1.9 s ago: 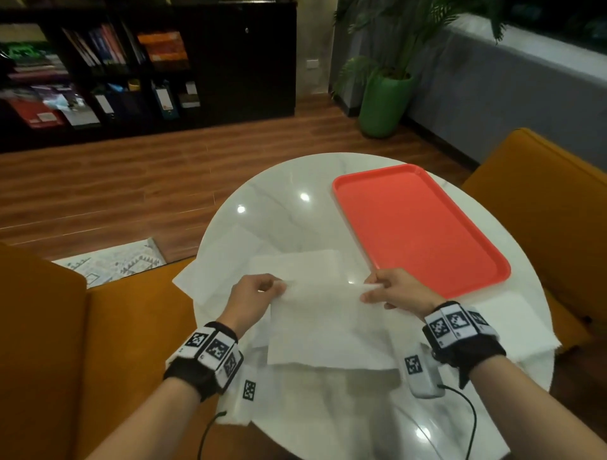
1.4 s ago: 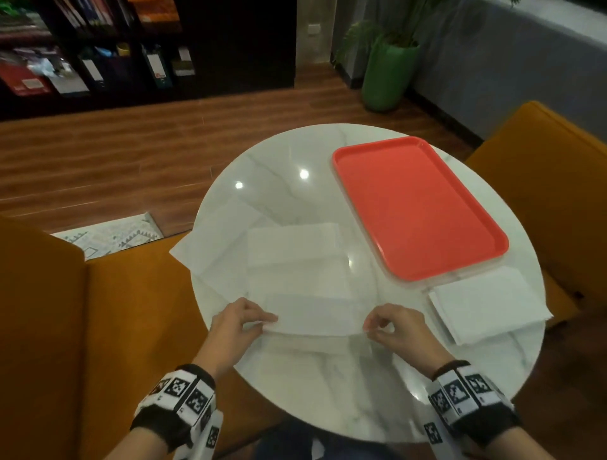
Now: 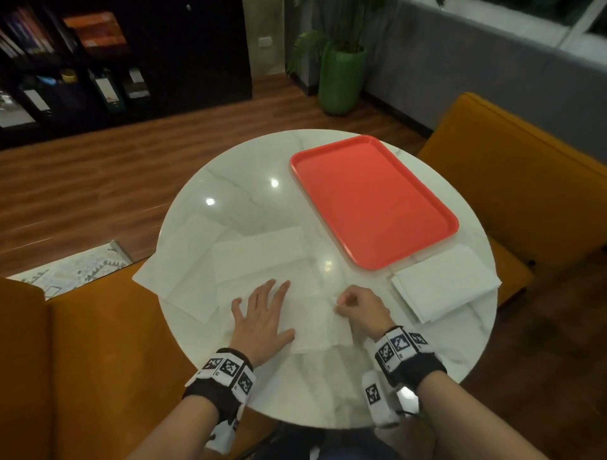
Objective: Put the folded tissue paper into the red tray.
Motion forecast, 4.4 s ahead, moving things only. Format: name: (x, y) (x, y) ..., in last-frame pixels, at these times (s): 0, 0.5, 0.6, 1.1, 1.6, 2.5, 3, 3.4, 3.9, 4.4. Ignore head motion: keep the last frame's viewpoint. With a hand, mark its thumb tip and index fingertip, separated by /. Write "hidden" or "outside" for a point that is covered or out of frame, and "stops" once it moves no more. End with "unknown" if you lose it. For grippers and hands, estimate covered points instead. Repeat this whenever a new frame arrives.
white tissue sheet: (308, 324) (400, 299) (422, 294) (436, 284) (452, 274) stops
white tissue sheet: (264, 270) (264, 270) (264, 270) (264, 270) (264, 270) hidden hidden (270, 277) (286, 238) (301, 330)
left hand: (294, 331)/(287, 284) (383, 283)/(386, 281) (384, 280)/(390, 272) unknown
right hand: (334, 309)/(338, 307) (421, 283)/(431, 288) (450, 269)/(445, 270) unknown

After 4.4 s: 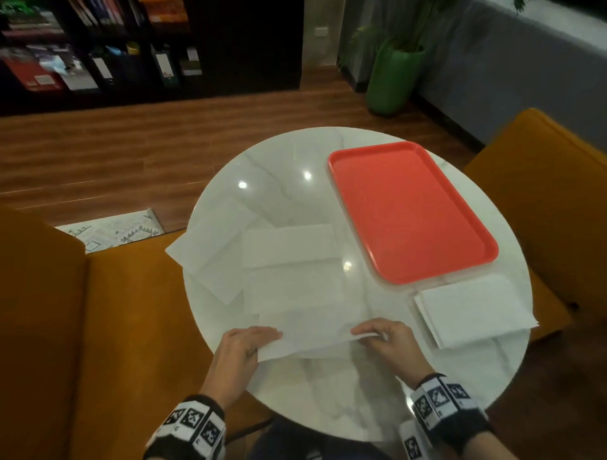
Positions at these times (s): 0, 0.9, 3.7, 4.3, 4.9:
white tissue sheet: (313, 330) (311, 328) (486, 308) stops
white tissue sheet: (292, 266) (292, 266) hidden (331, 269) (326, 302)
left hand: (267, 347)/(283, 333) (299, 384)/(285, 343) unknown
right hand: (361, 341)/(352, 335) (299, 370)/(297, 337) unknown

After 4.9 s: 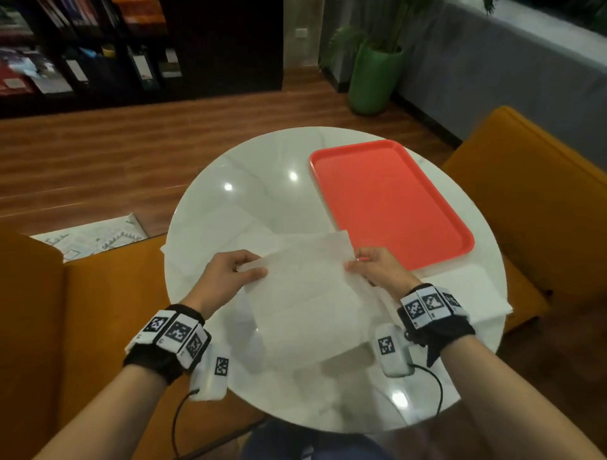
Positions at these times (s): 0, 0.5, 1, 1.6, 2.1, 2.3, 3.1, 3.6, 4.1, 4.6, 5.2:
white tissue sheet: (308, 299) (309, 314) (298, 316) (295, 317) (313, 317) (333, 310) (418, 300) (465, 295) stops
white tissue sheet: hidden (288, 265) (288, 265) (288, 265) (288, 265) (288, 265) (288, 265) (288, 265) (285, 256) (282, 245) (294, 295)
left hand: (266, 271)/(267, 267) (283, 328)/(285, 318) (287, 343)/(269, 310) (286, 345)/(267, 309) (297, 349)/(281, 295) (320, 336)/(306, 283) unknown
right hand: (345, 266)/(344, 265) (357, 299)/(355, 298) (292, 319)/(288, 294) (343, 300)/(345, 280) (354, 309)/(356, 304) (366, 298)/(369, 298) unknown

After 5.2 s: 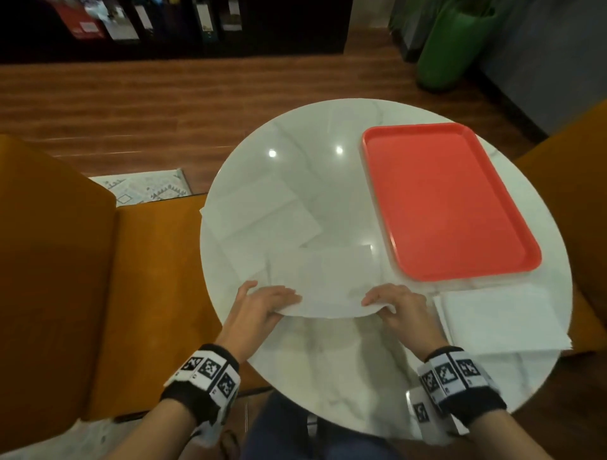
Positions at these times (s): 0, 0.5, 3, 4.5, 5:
white tissue sheet: (322, 282) (319, 275) hidden (496, 322) (496, 322)
white tissue sheet: (261, 223) (261, 223) (261, 223) (290, 228) (319, 285)
left hand: (284, 311)/(301, 294) (288, 271)/(276, 238) unknown
right hand: (378, 314)/(362, 307) (365, 272)/(368, 258) unknown

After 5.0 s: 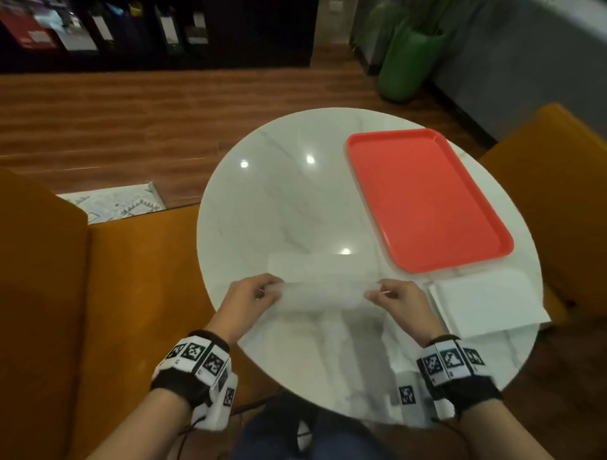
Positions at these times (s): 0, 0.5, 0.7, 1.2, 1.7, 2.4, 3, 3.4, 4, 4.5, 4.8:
white tissue sheet: (322, 285) (313, 270) (313, 274) (306, 276) (314, 275) (320, 281) (326, 288) (321, 282) (320, 281) (320, 279) (331, 289)
left hand: (280, 291)/(286, 285) (302, 310)/(303, 276) (300, 322)/(298, 293) (297, 325)/(297, 302) (287, 272)/(269, 246) (297, 268)/(289, 260) (294, 259)/(283, 242) (323, 330)/(316, 296) (325, 332)/(321, 287) (325, 323)/(318, 300) (349, 338)/(340, 310)
right hand: (365, 293)/(371, 300) (352, 258)/(364, 266) (351, 265)/(361, 275) (344, 262)/(346, 243) (347, 281)/(359, 268) (354, 268)/(364, 263) (356, 274)/(366, 272) (365, 270)/(374, 260) (360, 320)/(365, 291) (363, 309)/(363, 302) (373, 331)/(376, 327)

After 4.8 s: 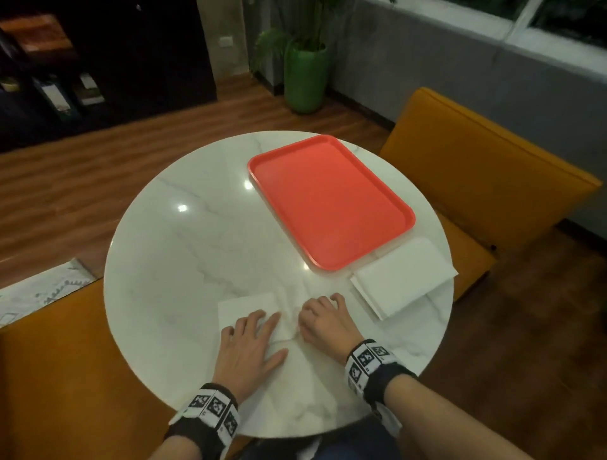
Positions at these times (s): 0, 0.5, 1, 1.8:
white tissue sheet: (266, 313) (405, 276) (406, 277) (422, 241)
stack of folded white tissues: (404, 279) (404, 279) (408, 282) (424, 247)
left hand: (284, 357)/(274, 331) (381, 272)/(382, 273) (381, 278)/(365, 274) (409, 264)/(397, 250)
right hand: (309, 341)/(311, 335) (424, 239)/(426, 242) (422, 248)/(429, 239) (444, 251)/(440, 234)

